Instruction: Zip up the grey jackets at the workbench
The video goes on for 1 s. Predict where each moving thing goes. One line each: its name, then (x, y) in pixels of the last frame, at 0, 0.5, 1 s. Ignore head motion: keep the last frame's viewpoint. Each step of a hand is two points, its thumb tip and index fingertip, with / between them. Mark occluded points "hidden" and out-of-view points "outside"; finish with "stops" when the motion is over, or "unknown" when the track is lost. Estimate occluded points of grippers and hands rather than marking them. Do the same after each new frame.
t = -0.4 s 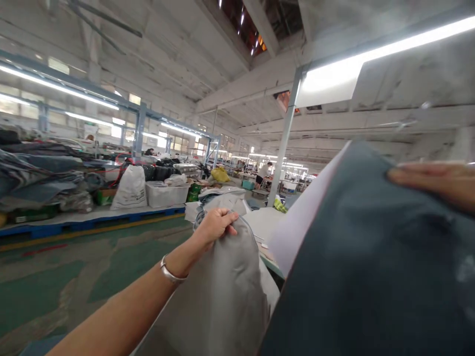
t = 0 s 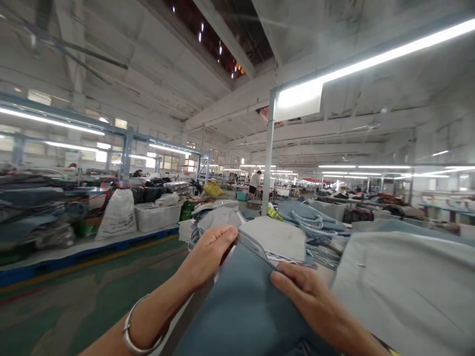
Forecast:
grey jacket piece with blue trim: (189, 311) (178, 322) (186, 315)
blue panel with grey lining: (241, 307) (236, 299) (239, 301)
left hand: (241, 228)/(234, 249) (239, 228)/(249, 242) (254, 245)/(260, 245)

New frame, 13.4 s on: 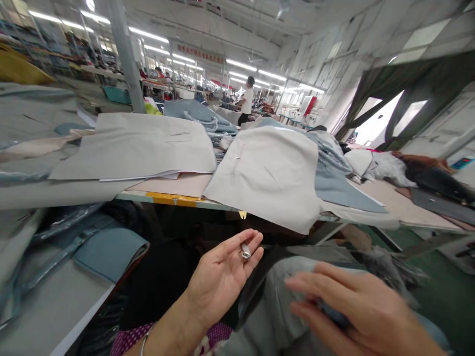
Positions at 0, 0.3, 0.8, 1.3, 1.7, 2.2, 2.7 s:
small metal zipper slider: (246, 251) (246, 261) (245, 246) (244, 234) (243, 219) (243, 219) (242, 214)
left hand: (240, 244)/(253, 233) (240, 245)/(257, 238) (252, 247)/(256, 246) (239, 228)/(241, 238) (231, 232)/(232, 235) (234, 235)/(235, 242) (229, 235)/(231, 239)

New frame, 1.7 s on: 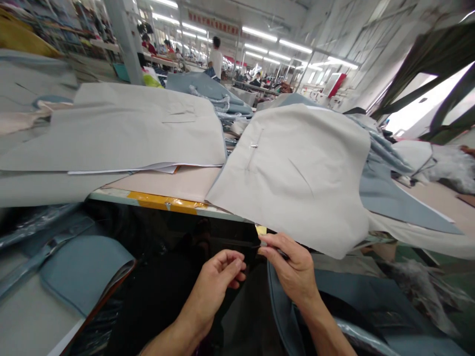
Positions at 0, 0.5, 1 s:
small metal zipper slider: (263, 243) (263, 242) (261, 232)
left hand: (245, 258)/(244, 259) (248, 263)/(249, 269) (241, 262)/(243, 265)
right hand: (264, 248)/(259, 242) (263, 246)/(259, 239) (263, 240)/(261, 229)

